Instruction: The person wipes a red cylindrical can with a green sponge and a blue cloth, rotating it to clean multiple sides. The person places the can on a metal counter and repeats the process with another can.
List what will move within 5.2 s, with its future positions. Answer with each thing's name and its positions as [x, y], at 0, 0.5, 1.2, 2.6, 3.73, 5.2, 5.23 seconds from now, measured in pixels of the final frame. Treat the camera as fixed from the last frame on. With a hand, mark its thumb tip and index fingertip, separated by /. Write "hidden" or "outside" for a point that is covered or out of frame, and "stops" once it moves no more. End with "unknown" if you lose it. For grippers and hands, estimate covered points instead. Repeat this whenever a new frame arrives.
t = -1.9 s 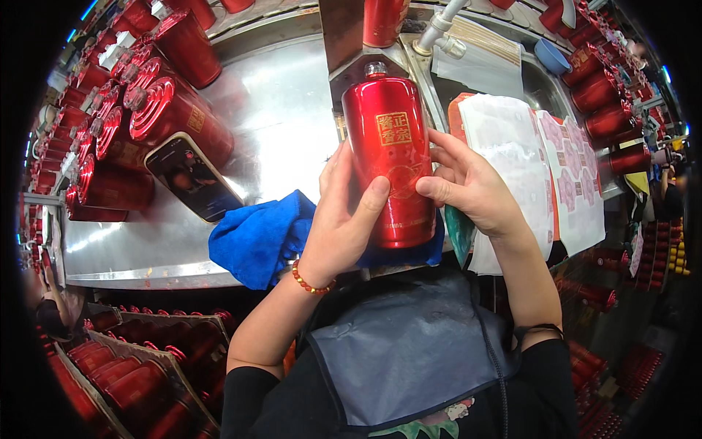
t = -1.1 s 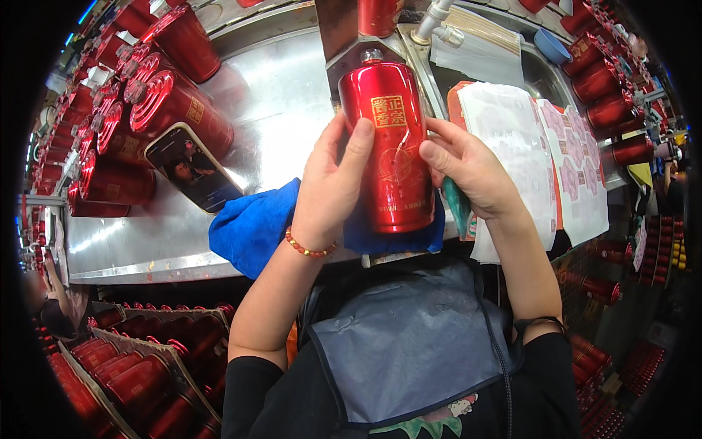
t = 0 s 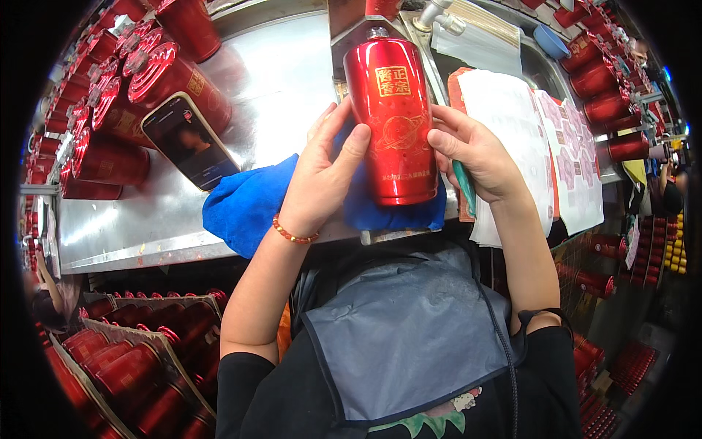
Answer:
green triangular scraper: [465, 184] [464, 187] [462, 188] [462, 189] [468, 191] [487, 106] [482, 99]
left hand: [362, 130]/[356, 102] [371, 141]/[356, 105] unknown
right hand: [426, 131]/[411, 109] [426, 137]/[412, 111] [425, 139]/[412, 110] [425, 141]/[412, 110] [428, 143]/[416, 113] [491, 73]/[466, 68] [486, 75]/[467, 63]

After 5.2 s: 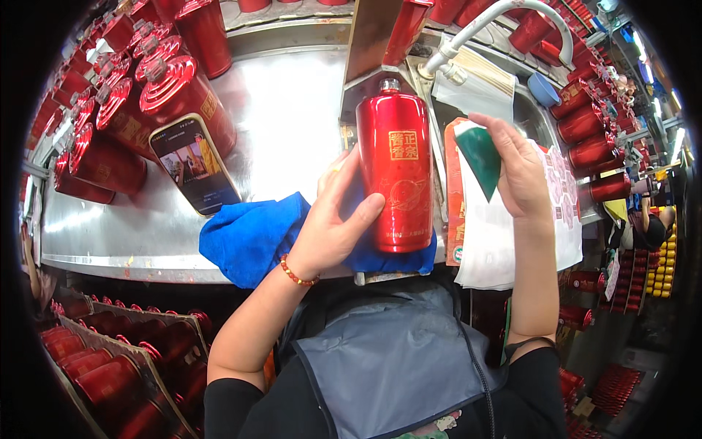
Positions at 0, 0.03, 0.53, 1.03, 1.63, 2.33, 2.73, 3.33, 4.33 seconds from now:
green triangular scraper: [480, 157] [477, 151] [448, 69] [465, 153] [472, 142] [465, 237] [445, 236] [391, 272] [415, 180]
left hand: [381, 201]/[359, 146] [380, 201]/[358, 147] [373, 202]/[354, 149] [370, 201]/[352, 152] [393, 260]/[354, 144] [397, 238]/[361, 140] [399, 238]/[359, 145] [407, 235]/[372, 145] [397, 255]/[357, 149]
right hand: [488, 127]/[465, 119] [484, 129]/[466, 115] [428, 88]/[424, 74] [451, 160]/[448, 140] [466, 163]/[459, 138] [465, 238]/[461, 221] [439, 265]/[425, 236] [426, 260]/[401, 236] [440, 181]/[424, 175]

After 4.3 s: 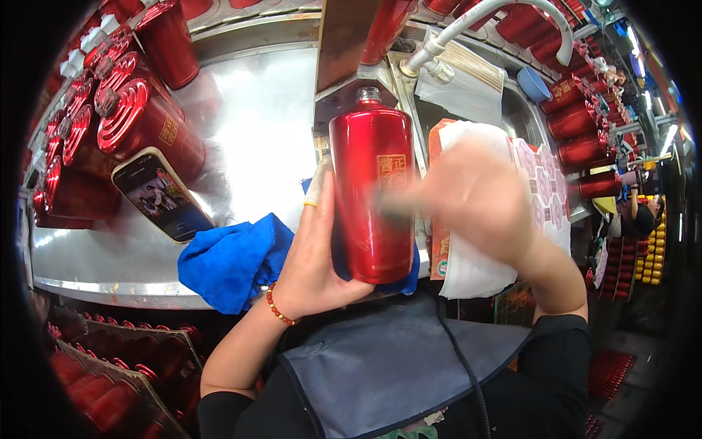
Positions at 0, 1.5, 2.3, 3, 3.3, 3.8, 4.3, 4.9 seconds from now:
red bottle with gold lettering: [373, 189] [354, 184] [347, 188] [346, 199] [344, 200] [359, 190] [371, 187] [371, 187]
green triangular scraper: [395, 206] [416, 210] [469, 141] [495, 108] [494, 108] [532, 166] [540, 376] [478, 343]
thin gold decal strip: hidden hidden hidden hidden [468, 80] [480, 92] [456, 360] [441, 286]
left hand: [379, 273]/[332, 167] [356, 267]/[342, 185] [355, 268]/[343, 199] [358, 280]/[336, 201] [357, 280]/[337, 201] [371, 271]/[315, 173] [432, 384]/[451, 351] [426, 303]/[428, 293]
right hand: [422, 206]/[405, 202] [430, 210]/[427, 188] [473, 136]/[469, 112] [484, 91]/[492, 101] [495, 93]/[498, 97] [518, 118]/[516, 115] [511, 337]/[506, 336] [449, 305]/[445, 264]

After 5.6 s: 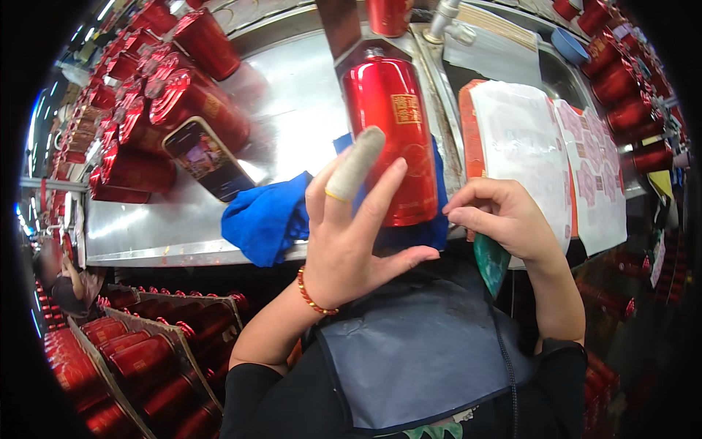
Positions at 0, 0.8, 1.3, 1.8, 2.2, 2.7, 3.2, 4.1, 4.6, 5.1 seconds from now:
green triangular scraper: [491, 261] [486, 260] [484, 258] [474, 258] [466, 268] [471, 266] [473, 262] [470, 256] [463, 255] [421, 240]
thin gold decal strip: [451, 227] [435, 214] [430, 217] [415, 221] [405, 225] [415, 223] [416, 222] [414, 222] [410, 220] [387, 204]
left hand: [421, 247]/[400, 165] [388, 220]/[355, 153] [402, 224]/[352, 144] [416, 231]/[364, 135] [404, 238]/[354, 144] [384, 223]/[348, 150] [381, 219]/[348, 148] [383, 219]/[353, 158] [384, 218]/[348, 159] [375, 242]/[382, 222]
right hand: [449, 215]/[447, 214] [451, 209]/[451, 210] [453, 209]/[454, 211] [445, 210]/[446, 211] [436, 221]/[441, 221] [442, 217]/[446, 218] [445, 215]/[448, 216] [440, 210]/[444, 215] [435, 209]/[441, 215] [401, 201]/[412, 199]

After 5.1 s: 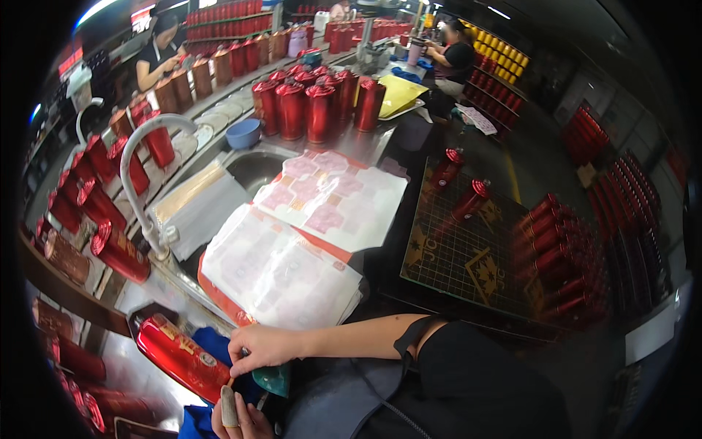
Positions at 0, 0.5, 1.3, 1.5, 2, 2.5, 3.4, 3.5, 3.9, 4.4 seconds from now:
green triangular scraper: [273, 380] [261, 377] [261, 376] [260, 378] [262, 383] [280, 384] [287, 367] stops
thin gold decal strip: [228, 386] [220, 390] [221, 385] [221, 386] [220, 388] [228, 396] [240, 381] [240, 382] [241, 385] [244, 381]
left hand: [243, 411]/[231, 400] [235, 426]/[223, 416] [235, 408]/[223, 396] [233, 405]/[223, 393] [228, 389]/[191, 376] [226, 390]/[176, 380] [240, 381]/[195, 365] [237, 384]/[188, 369] [236, 389]/[184, 380] [254, 410]/[245, 397]
right hand: [235, 376]/[244, 365] [226, 378]/[237, 368] [226, 376]/[236, 366] [226, 378]/[236, 368] [227, 382]/[237, 370] [237, 377]/[243, 368] [248, 367]/[253, 359] [249, 365]/[254, 358] [252, 360]/[257, 356] [250, 366]/[255, 362]

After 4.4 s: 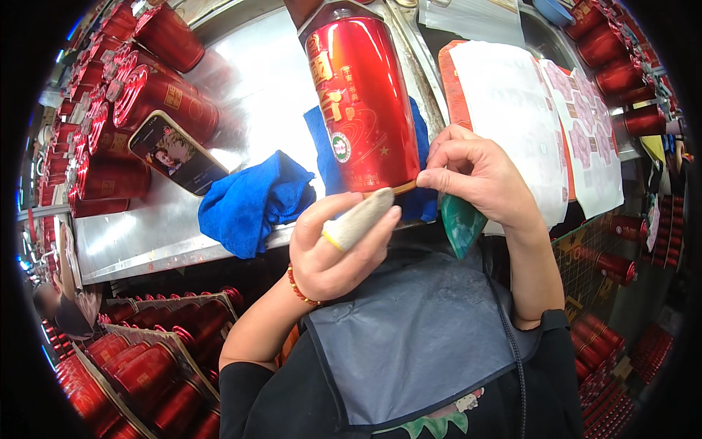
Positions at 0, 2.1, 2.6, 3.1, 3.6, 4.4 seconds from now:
green triangular scraper: [462, 222] [475, 232] [459, 231] [459, 233] [456, 237] [452, 231]
thin gold decal strip: [401, 189] [394, 190] [390, 192] [389, 192] [376, 196] [372, 195]
left hand: [372, 226]/[392, 210] [385, 185]/[345, 113] [362, 214]/[355, 181] [402, 188]/[373, 114] [382, 197]/[324, 118] [363, 207]/[314, 127]
right hand: [422, 181]/[431, 182] [435, 182]/[444, 188] [419, 183]/[429, 186] [417, 181]/[428, 185] [413, 186]/[426, 188] [407, 180]/[399, 140]

